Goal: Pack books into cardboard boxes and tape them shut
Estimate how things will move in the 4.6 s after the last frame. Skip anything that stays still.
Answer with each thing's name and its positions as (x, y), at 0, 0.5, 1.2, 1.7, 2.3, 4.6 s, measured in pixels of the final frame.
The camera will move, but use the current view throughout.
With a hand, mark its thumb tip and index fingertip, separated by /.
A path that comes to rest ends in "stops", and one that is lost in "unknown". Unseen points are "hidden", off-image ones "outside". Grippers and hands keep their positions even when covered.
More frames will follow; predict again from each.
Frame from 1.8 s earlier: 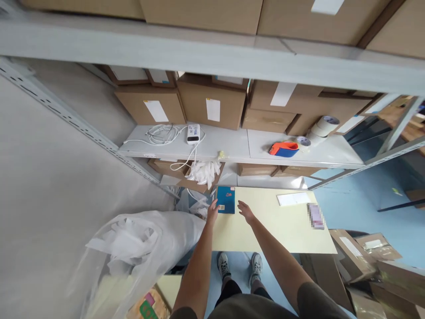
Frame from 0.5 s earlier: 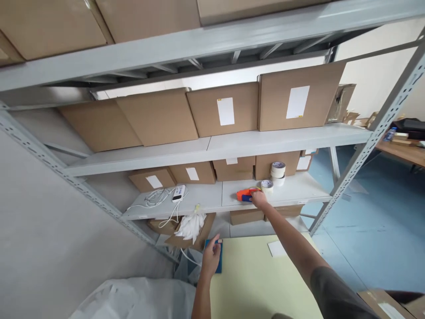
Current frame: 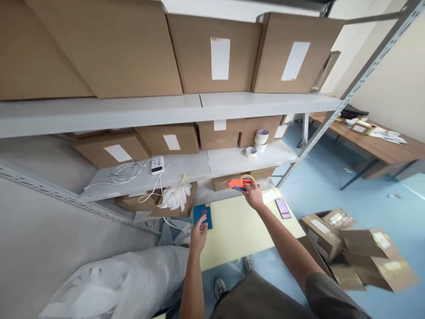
orange and blue tape dispenser: (240, 184) (263, 218) (280, 226) stops
white foam wrapping sheet: hidden hidden hidden hidden (92, 317) outside
left hand: (207, 222)/(206, 216) (220, 231)/(220, 225) (239, 229)/(237, 223) (175, 313)/(171, 299) outside outside
right hand: (243, 190)/(242, 187) (268, 223)/(266, 220) (272, 219)/(270, 212) (212, 251)/(206, 241) outside/(114, 298) (83, 307)/(103, 295)

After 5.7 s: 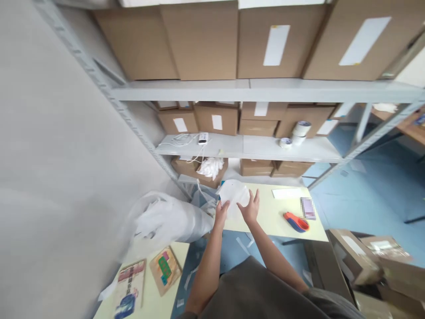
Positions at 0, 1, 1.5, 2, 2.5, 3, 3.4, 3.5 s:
white foam wrapping sheet: (234, 197) (252, 204) (245, 204) (244, 208) stops
left hand: (229, 200)/(228, 198) (230, 201)/(228, 203) (225, 203)/(222, 200) (233, 221)/(235, 214) (235, 217)/(236, 210) (222, 196)/(220, 194) (223, 192)/(223, 188) (224, 193)/(224, 190)
right hand: (239, 202)/(247, 192) (278, 201)/(278, 203) (273, 204)/(271, 202) (258, 218)/(260, 209) (257, 219)/(259, 208) (231, 195)/(233, 190) (233, 189)/(238, 187) (234, 189)/(238, 187)

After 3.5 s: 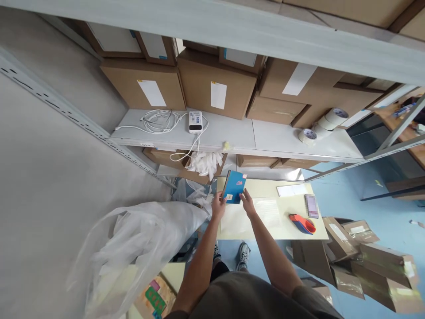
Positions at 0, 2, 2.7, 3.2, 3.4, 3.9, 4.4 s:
blue book: (234, 187) (257, 213) (259, 211) (276, 212) (275, 212) (245, 198) (230, 192)
white foam wrapping sheet: (251, 217) (252, 213) (254, 211) (269, 214) (270, 212) (243, 199) (229, 193)
left hand: (225, 199)/(224, 193) (255, 227)/(258, 219) (251, 219)/(247, 215) (274, 221)/(268, 215) (262, 220)/(259, 214) (236, 210)/(233, 204) (224, 206)/(223, 198)

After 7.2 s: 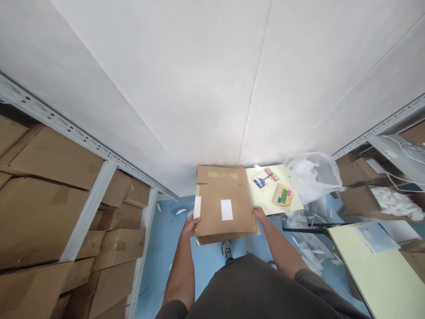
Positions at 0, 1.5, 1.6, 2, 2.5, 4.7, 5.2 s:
cardboard box with white labels: (225, 203) outside (422, 249) (415, 257) (414, 254) outside outside
left hand: (202, 217)/(199, 214) (367, 216)/(359, 201) (369, 218)/(362, 204) (375, 219)/(374, 214) (409, 234)/(410, 230) outside outside
right hand: (250, 210)/(249, 210) outside outside outside (386, 280)/(396, 280) unknown

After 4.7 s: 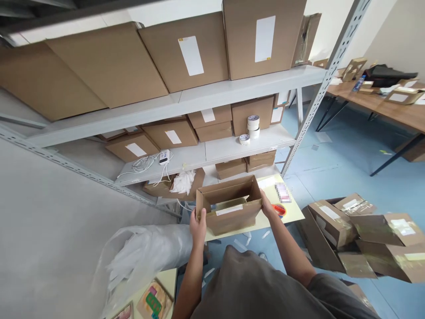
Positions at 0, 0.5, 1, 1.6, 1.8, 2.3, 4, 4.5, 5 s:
orange and blue tape dispenser: (280, 210) (280, 210) (280, 210) (280, 210) (280, 210) (280, 210) (285, 203) (292, 195) (263, 202)
cardboard box with white labels: (229, 206) (232, 207) (230, 207) (230, 210) (230, 211) (231, 214) (242, 216) (257, 209) (259, 213)
left hand: (202, 210)/(197, 207) (208, 221)/(207, 210) (210, 221)/(208, 216) (214, 213)/(192, 206) (216, 214)/(201, 192) unknown

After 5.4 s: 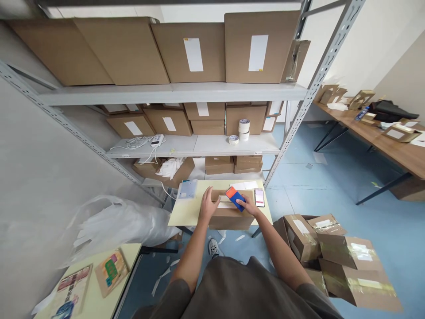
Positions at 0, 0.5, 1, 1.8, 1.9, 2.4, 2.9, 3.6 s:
orange and blue tape dispenser: (236, 198) (229, 199) (215, 196) (211, 198) (211, 197) (211, 197) (222, 197) (279, 200)
left hand: (218, 197)/(212, 187) (213, 191)/(214, 192) (202, 199)/(203, 200) unknown
right hand: (236, 200)/(237, 202) (230, 201)/(234, 202) (215, 195)/(223, 195) (209, 198)/(216, 194) (209, 198)/(216, 194) (210, 198)/(217, 194) (219, 198)/(227, 196) (275, 200)/(283, 200)

